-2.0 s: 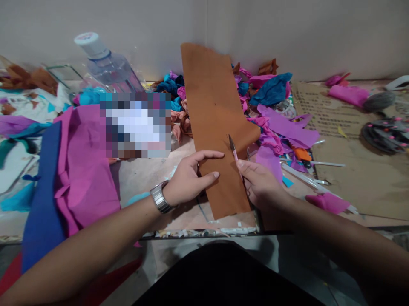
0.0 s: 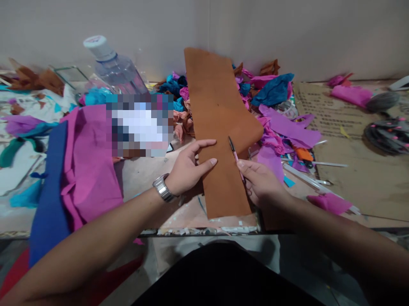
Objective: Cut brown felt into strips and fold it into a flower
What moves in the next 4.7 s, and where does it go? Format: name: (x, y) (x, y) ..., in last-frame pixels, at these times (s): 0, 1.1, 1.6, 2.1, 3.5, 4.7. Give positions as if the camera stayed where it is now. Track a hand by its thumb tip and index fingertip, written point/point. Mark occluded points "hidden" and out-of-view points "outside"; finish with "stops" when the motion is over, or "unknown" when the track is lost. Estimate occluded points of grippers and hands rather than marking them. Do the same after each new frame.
brown felt sheet: (219, 131) (218, 139) stops
left hand: (217, 160)/(215, 143) (219, 168)/(221, 151) (218, 162)/(217, 144) (220, 168)/(220, 148) (221, 170)/(222, 152) (215, 160)/(209, 140)

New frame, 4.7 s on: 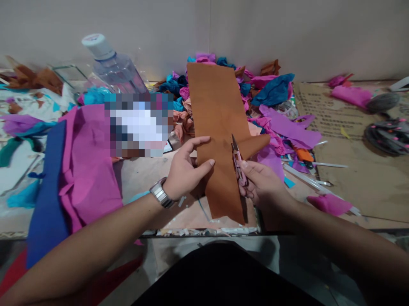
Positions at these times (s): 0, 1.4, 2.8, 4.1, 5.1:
brown felt sheet: (219, 141) (219, 142) (220, 147) (222, 149) (220, 154)
left hand: (216, 161)/(210, 140) (224, 172)/(223, 160) (224, 173)/(222, 150) (219, 161)/(213, 137) (224, 175)/(225, 155)

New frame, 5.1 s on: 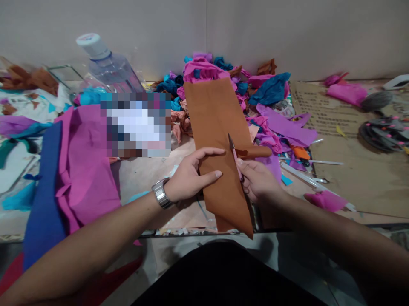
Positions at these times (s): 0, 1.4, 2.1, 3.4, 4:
left hand: (222, 174)/(223, 154) (217, 163)/(216, 148) (218, 165)/(218, 150) (214, 159)/(218, 146) (220, 170)/(218, 144)

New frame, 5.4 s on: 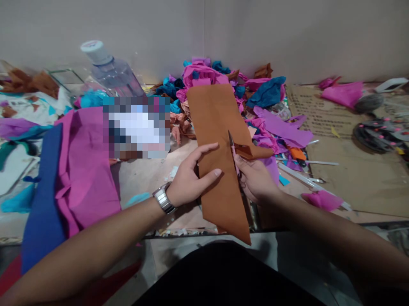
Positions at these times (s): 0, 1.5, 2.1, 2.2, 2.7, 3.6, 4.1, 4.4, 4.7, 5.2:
brown felt sheet: (218, 158) (219, 156) (219, 157) (218, 156) (218, 158) (217, 162) (217, 162) (218, 165) (220, 169) (219, 170)
left hand: (221, 172)/(217, 146) (219, 168)/(216, 148) (216, 164)/(214, 146) (216, 164)/(213, 145) (217, 167)/(213, 146) (218, 168)/(215, 143) (217, 169)/(215, 143) (217, 168)/(213, 143) (220, 172)/(218, 146) (219, 172)/(217, 145)

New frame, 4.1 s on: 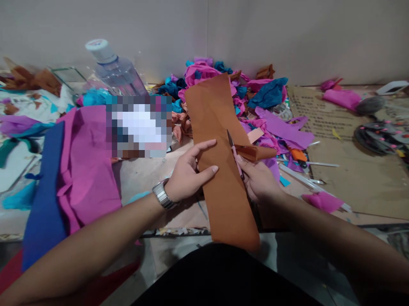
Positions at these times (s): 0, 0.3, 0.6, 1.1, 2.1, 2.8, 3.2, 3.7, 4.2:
brown felt sheet: (219, 162) (220, 165) (221, 169) (221, 169) (219, 169) (219, 171) (220, 171) stops
left hand: (219, 169)/(216, 143) (218, 168)/(215, 143) (221, 172)/(220, 146) (221, 172)/(219, 144) (220, 171)/(220, 146) (218, 170)/(218, 146) (217, 169)/(217, 146) (217, 168)/(217, 145) (221, 172)/(221, 151)
right hand: (234, 155)/(230, 148) (235, 154)/(230, 148) (238, 152)/(233, 150) (235, 154)/(231, 149) (235, 155)/(228, 149) (237, 154)/(236, 168) (237, 154)/(238, 168) (237, 155)/(241, 167) (239, 153)/(243, 169)

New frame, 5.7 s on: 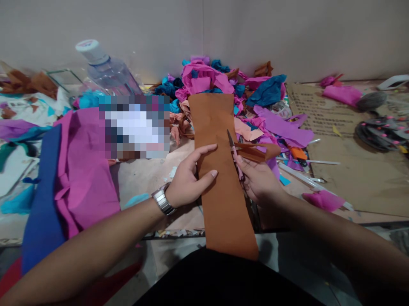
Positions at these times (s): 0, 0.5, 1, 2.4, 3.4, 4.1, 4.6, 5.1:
left hand: (218, 173)/(218, 148) (219, 173)/(218, 149) (219, 174)/(219, 149) (220, 176)/(220, 149) (220, 178)/(221, 151) (219, 178)/(221, 153) (210, 160)/(210, 140) (215, 163)/(210, 140)
right hand: (234, 156)/(229, 152) (234, 157)/(229, 151) (234, 156)/(227, 154) (235, 156)/(225, 159) (238, 155)/(236, 168) (238, 153)/(240, 169) (233, 153)/(235, 166) (230, 153)/(233, 167)

